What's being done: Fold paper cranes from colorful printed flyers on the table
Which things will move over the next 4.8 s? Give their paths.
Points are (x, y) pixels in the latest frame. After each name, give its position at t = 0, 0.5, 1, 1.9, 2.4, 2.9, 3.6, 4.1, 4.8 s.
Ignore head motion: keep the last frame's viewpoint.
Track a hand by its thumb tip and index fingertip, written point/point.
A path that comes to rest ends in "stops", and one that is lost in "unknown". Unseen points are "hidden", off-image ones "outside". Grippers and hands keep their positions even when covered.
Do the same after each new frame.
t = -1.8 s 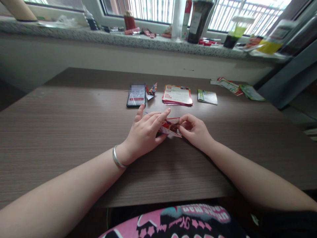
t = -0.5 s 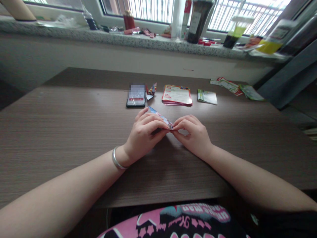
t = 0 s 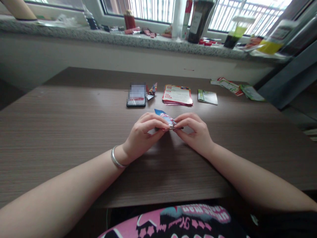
left hand: (168, 130)/(168, 130) (168, 129)/(167, 128) (165, 128)/(163, 128) (164, 128)/(163, 129) (168, 131)/(167, 132) (168, 131)/(165, 134) (168, 133)/(164, 135) stops
right hand: (175, 130)/(176, 130) (176, 131)/(175, 131) (178, 127)/(178, 125) (180, 126)/(181, 125) (175, 131)/(175, 131) (173, 132)/(174, 133) stops

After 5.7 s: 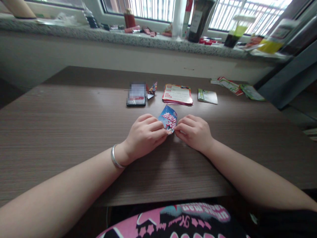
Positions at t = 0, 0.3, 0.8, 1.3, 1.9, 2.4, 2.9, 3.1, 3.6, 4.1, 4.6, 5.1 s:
left hand: (169, 134)/(164, 137) (167, 131)/(166, 132) (157, 124)/(158, 127) (156, 125)/(158, 129) (160, 126)/(163, 126) (163, 138)/(166, 131) (163, 136)/(171, 134) (166, 140)/(168, 141) (164, 141)/(170, 143) (164, 143)/(173, 141) (165, 146)/(176, 144) (165, 146)/(176, 144)
right hand: (175, 131)/(176, 132) (177, 129)/(179, 132) (178, 127)/(179, 128) (181, 124)/(179, 119) (177, 131)/(174, 132) (179, 131)/(176, 131) (175, 132)/(173, 132) (175, 133)/(174, 134) (176, 132)/(174, 133) (178, 126)/(176, 126) (180, 123)/(179, 121) (182, 118)/(180, 119)

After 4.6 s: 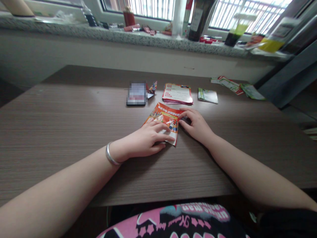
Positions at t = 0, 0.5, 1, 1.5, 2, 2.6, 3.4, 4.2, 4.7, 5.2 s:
partly folded blue and red flyer: (165, 121) (165, 121) (165, 119) (166, 119) (167, 119) (166, 122) (168, 122) (167, 128) (161, 122) (162, 126)
left hand: (164, 144)/(176, 143) (165, 145)/(176, 143) (164, 146)/(176, 135) (167, 145)/(176, 132) (166, 143)/(170, 127) (166, 138)/(161, 125) (165, 134)/(163, 108) (169, 139)/(170, 114) (169, 130)/(162, 119) (171, 132)/(168, 124)
right hand: (180, 121)/(179, 120) (182, 117)/(180, 117) (182, 116)/(181, 117) (182, 118)/(180, 120) (183, 118)/(183, 113) (181, 123)/(180, 111) (179, 122)/(183, 112) (175, 127)/(181, 119) (172, 133)/(175, 126) (173, 127)/(171, 126)

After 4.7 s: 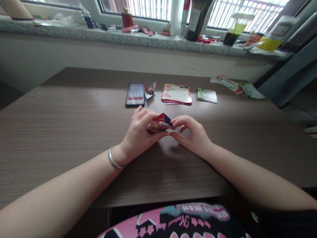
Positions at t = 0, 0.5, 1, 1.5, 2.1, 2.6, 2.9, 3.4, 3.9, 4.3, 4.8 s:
partly folded blue and red flyer: (160, 124) (161, 128) (165, 123) (166, 122) (167, 121) (169, 121) (169, 119) (170, 119) (168, 121) (168, 120) (166, 120)
left hand: (168, 132)/(161, 121) (170, 135)/(167, 126) (168, 130)/(168, 126) (168, 131)/(167, 131) (167, 130)/(167, 128) (164, 127)/(166, 127) (163, 126)/(163, 127) (163, 127)/(163, 128) (166, 128)/(164, 131) (166, 130)/(166, 133) (167, 131)/(166, 135)
right hand: (171, 135)/(174, 128) (172, 129)/(170, 128) (174, 127)/(171, 127) (174, 130)/(172, 129) (175, 129)/(174, 130) (175, 129)/(174, 128) (177, 127)/(175, 127) (176, 127)/(175, 128) (175, 129)/(175, 129) (173, 132)/(173, 133) (172, 132)/(172, 132)

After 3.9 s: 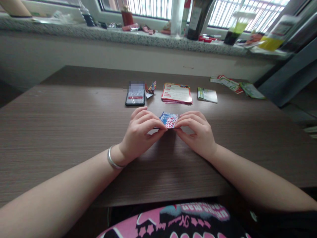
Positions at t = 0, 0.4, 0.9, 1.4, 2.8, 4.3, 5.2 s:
left hand: (166, 128)/(164, 130) (167, 130)/(166, 132) (167, 130)/(166, 134) (167, 133)/(164, 137) (164, 130)/(164, 130) (160, 128)/(165, 119) (161, 133)/(162, 133)
right hand: (176, 128)/(175, 129) (174, 132)/(174, 132) (173, 131)/(173, 131) (172, 132)/(172, 133) (179, 126)/(179, 128) (181, 125)/(176, 111) (178, 131)/(173, 131)

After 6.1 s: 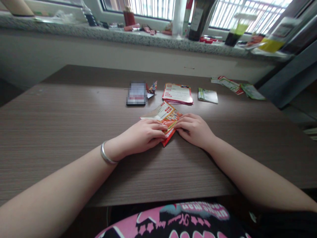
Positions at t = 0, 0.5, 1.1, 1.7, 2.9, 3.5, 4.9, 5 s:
left hand: (163, 139)/(167, 141) (163, 143)/(173, 137) (165, 146)/(173, 136) (162, 149)/(174, 139) (163, 147)/(174, 138) (165, 147)/(171, 133) (163, 132)/(166, 109) (164, 134)/(171, 113)
right hand: (178, 129)/(174, 129) (179, 128)/(174, 128) (177, 126)/(175, 126) (179, 120)/(179, 120) (182, 119)/(179, 119) (181, 120)/(179, 121) (176, 126)/(178, 121) (176, 127)/(178, 124)

